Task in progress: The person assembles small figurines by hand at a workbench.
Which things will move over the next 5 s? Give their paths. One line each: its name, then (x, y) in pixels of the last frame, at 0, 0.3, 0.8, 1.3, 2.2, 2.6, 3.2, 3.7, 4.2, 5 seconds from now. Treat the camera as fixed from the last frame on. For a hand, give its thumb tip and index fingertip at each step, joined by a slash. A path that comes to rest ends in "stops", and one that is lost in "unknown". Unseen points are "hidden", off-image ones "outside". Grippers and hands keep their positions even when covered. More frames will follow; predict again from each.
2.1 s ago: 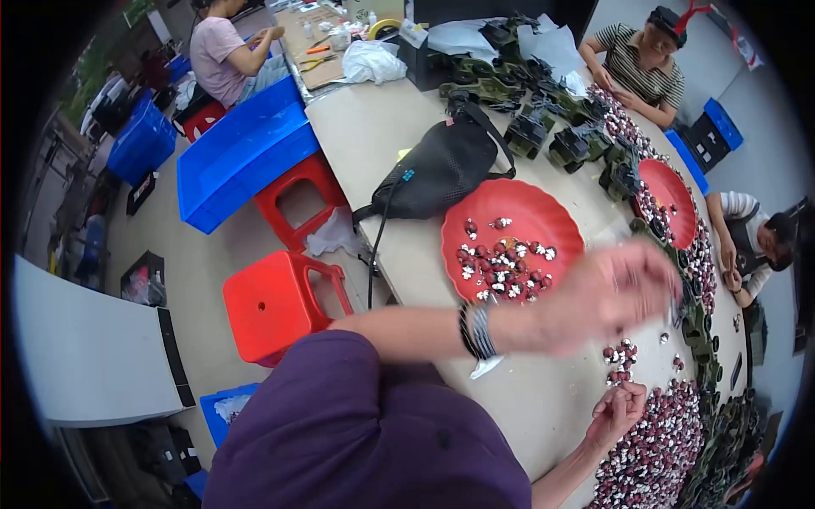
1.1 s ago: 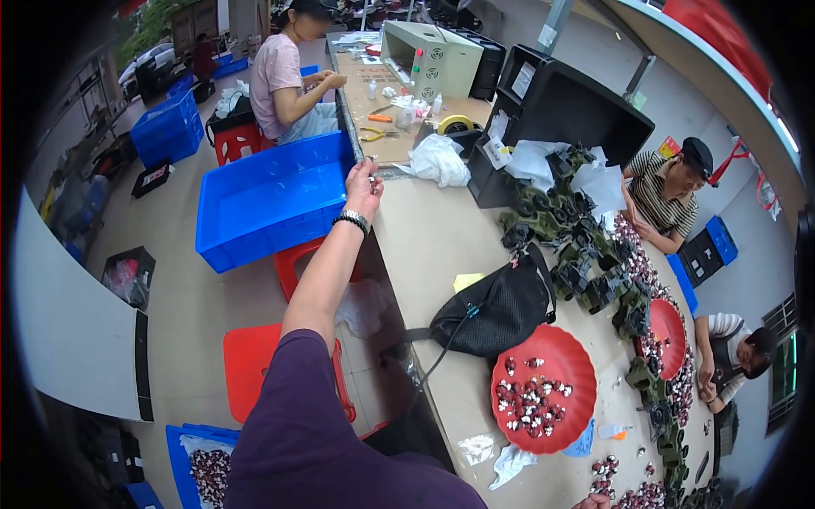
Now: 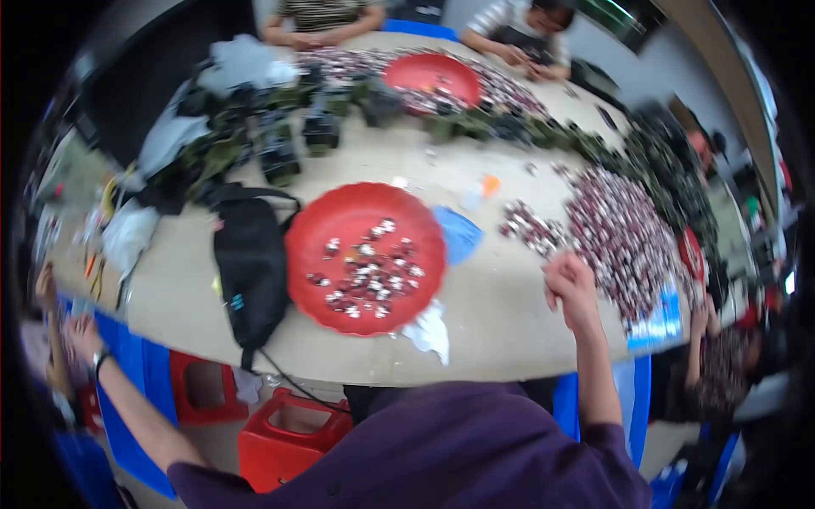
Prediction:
bunch of red and white figurines: (81, 293) (68, 287) (467, 291) (506, 288) (506, 294) (506, 294) (511, 282) (502, 273) (507, 295) (510, 297)
red and white figurine: hidden hidden (522, 235) (523, 261) (520, 272) (520, 273) hidden hidden hidden hidden
red and white figurine: hidden hidden hidden hidden (542, 240) (542, 240) (532, 245) (529, 267) (530, 265) (523, 273)
left hand: (82, 313)/(72, 305) (55, 268)/(56, 253) (492, 237)/(493, 222) (521, 257)/(521, 260) (516, 269)/(520, 263) (516, 271)/(521, 261) (498, 258)/(516, 267) (521, 270)/(522, 255) (521, 267)/(521, 259) (515, 265)/(523, 272)
right hand: (548, 274)/(549, 271) (546, 251)/(544, 241) (521, 242)/(527, 230) (518, 272)/(522, 256) (517, 287)/(530, 276) (517, 288)/(531, 278) (532, 255)/(538, 241) (534, 275)/(530, 265) (529, 273)/(529, 262) (525, 286)/(540, 270)

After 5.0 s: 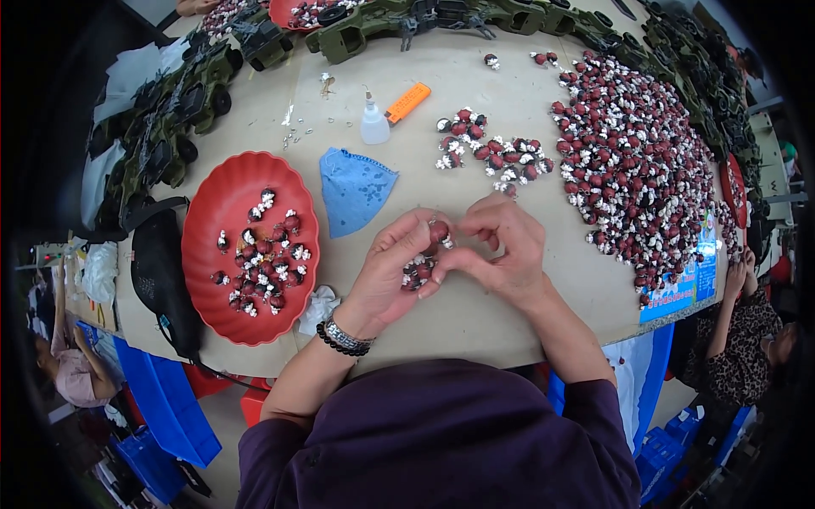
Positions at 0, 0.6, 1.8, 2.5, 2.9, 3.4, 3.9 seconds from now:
red and white figurine: (438, 233) (423, 262) hidden hidden hidden hidden hidden
red and white figurine: (506, 188) (500, 190) (453, 243) (453, 241) (457, 241) (449, 235) (446, 230)
left hand: (423, 222)/(445, 226) (394, 251)/(429, 251) (444, 239)/(467, 226) (442, 240)/(458, 232) (442, 241)/(452, 231) (438, 238)/(449, 225) (438, 237)/(446, 226)
right hand: (441, 254)/(463, 228) (508, 200)/(505, 180) (455, 246)/(449, 224) (450, 264)/(438, 218) (455, 255)/(438, 217) (449, 251)/(434, 207) (447, 238)/(428, 215)

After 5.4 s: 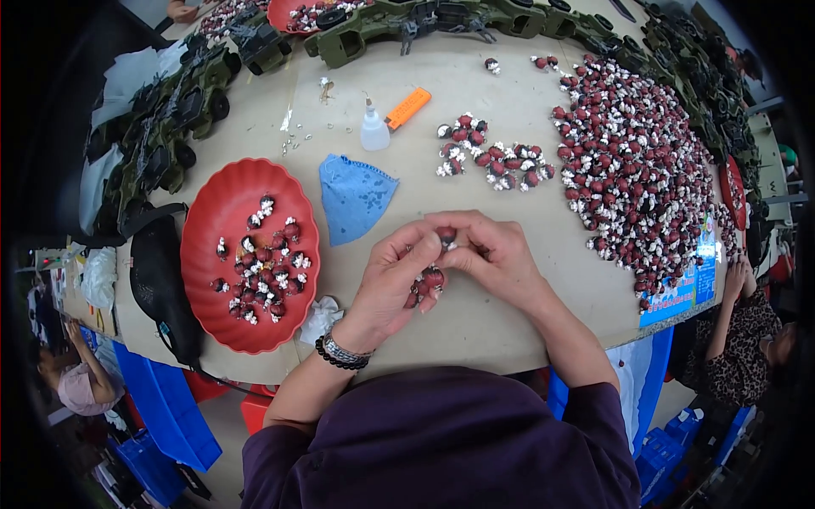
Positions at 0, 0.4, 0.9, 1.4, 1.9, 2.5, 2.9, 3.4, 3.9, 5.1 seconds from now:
bunch of red and white figurines: (425, 285) (413, 282) (414, 278) (313, 262) hidden hidden hidden hidden hidden hidden
red and white figurine: hidden hidden hidden (508, 184) (473, 214) (458, 217) (448, 223) (445, 229) (451, 265) (444, 264)
red and white figurine: hidden hidden hidden hidden hidden (537, 198) (535, 198) (534, 199) (476, 234) (458, 238)
left hand: (433, 234)/(449, 235) (419, 232)/(450, 218) (415, 231)/(451, 217) (330, 241)/(329, 216) (415, 242)/(402, 208) (448, 220)/(466, 209) (437, 217)/(464, 199) (429, 221)/(452, 208) (455, 226)/(475, 239) (442, 220)/(467, 246)
right hand: (442, 255)/(434, 216) (510, 190)/(503, 159) (516, 188)/(516, 170) (513, 193)/(507, 174) (477, 216)/(480, 201) (461, 237)/(471, 231) (495, 219)/(496, 214) (530, 206)/(535, 189) (472, 253)/(468, 218) (509, 186)/(498, 173)

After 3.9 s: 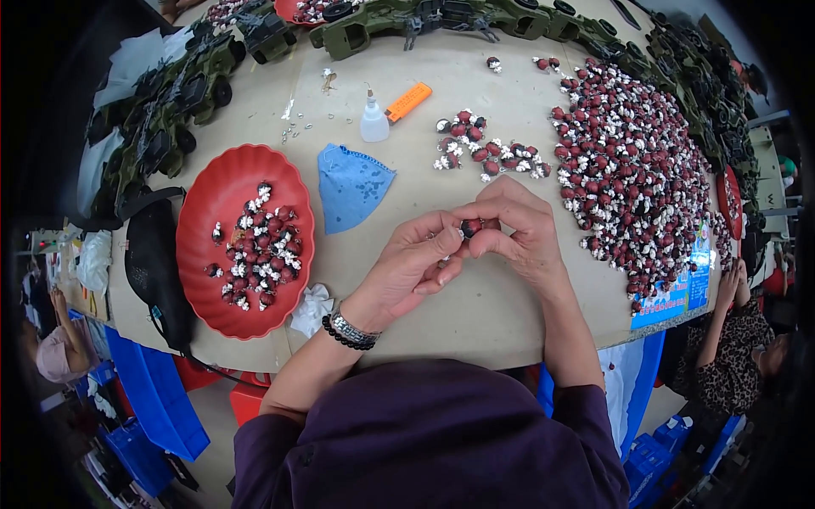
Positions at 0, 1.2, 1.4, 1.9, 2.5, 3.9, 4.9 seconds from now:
red and white figurine: (444, 258) (438, 257) (438, 259) (436, 258) (432, 269) (429, 259) hidden
red and white figurine: (471, 228) (452, 231) (452, 233) (445, 237) hidden hidden hidden
red and white figurine: hidden hidden hidden (498, 186) (505, 201) (450, 219) (424, 226)
left hand: (451, 220)/(470, 234) (438, 213)/(462, 240) (431, 210)/(462, 246) (435, 218)/(457, 242) (443, 241)/(457, 248) (436, 214)/(452, 211) (412, 205)/(438, 223)
right hand: (467, 247)/(463, 212) (506, 182)/(495, 170) (536, 170)/(535, 137) (504, 197)/(503, 171) (514, 212)/(516, 186) (453, 238)/(460, 222) (507, 203)/(515, 199)

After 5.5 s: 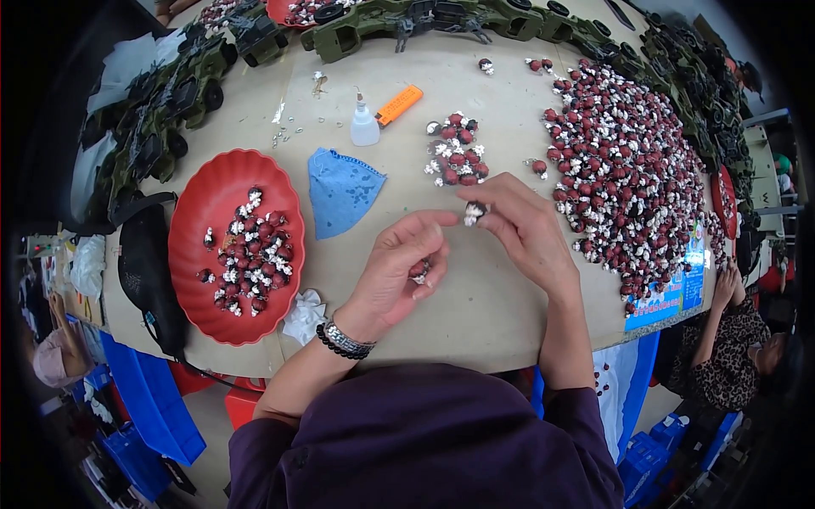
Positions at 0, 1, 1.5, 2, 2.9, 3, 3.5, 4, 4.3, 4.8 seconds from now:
red and white figurine: (474, 213) (450, 238) (437, 234) hidden hidden hidden hidden hidden hidden hidden
red and white figurine: (529, 199) (529, 199) (531, 197) (480, 223) (455, 242) (452, 241) (437, 241) (440, 249) hidden hidden
red and white figurine: hidden hidden hidden (469, 180) (469, 180) (469, 180) (469, 180) (471, 191) (472, 210) (451, 232)
left hand: (434, 224)/(451, 226) (443, 231)/(460, 226) (420, 222)/(460, 235) (427, 234)/(447, 254) (440, 235)/(461, 239) (437, 229)/(461, 244) (417, 219)/(451, 257) (421, 228)/(452, 248) (433, 233)/(451, 240) (435, 223)/(456, 236)
right hand: (482, 221)/(469, 192) (460, 248)/(450, 219) (533, 197)/(542, 184) (479, 235)/(480, 201) (450, 262)/(453, 228) (444, 269)/(449, 227) (482, 193)/(478, 155) (487, 201)/(477, 173) (469, 220)/(469, 181) (446, 261)/(445, 213)

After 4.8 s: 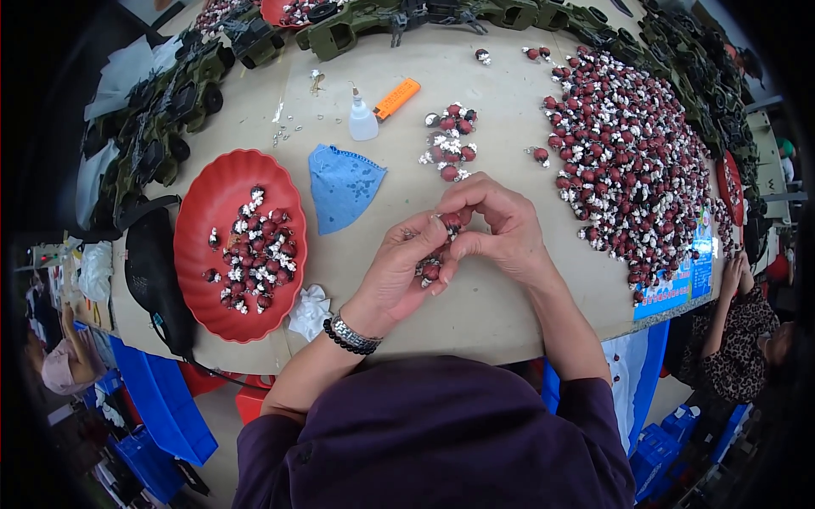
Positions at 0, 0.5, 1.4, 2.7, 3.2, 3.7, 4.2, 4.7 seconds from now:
red and white figurine: (451, 223) (451, 225) (441, 236) hidden hidden hidden hidden hidden
red and white figurine: hidden hidden (466, 180) (453, 223) (452, 221) (451, 221) (451, 218) (454, 237)
left hand: (436, 215)/(458, 228) (436, 216)/(455, 224) (418, 215)/(461, 232) (443, 220)/(464, 210) (439, 219)/(460, 227) (437, 218)/(462, 227) (437, 216)/(467, 218) (436, 222)/(462, 237)
right hand: (448, 253)/(446, 204) (441, 253)/(447, 202) (470, 200)/(470, 167) (468, 227)/(451, 184) (456, 230)/(451, 182) (455, 231)/(450, 183) (459, 226)/(447, 187) (465, 231)/(463, 185)

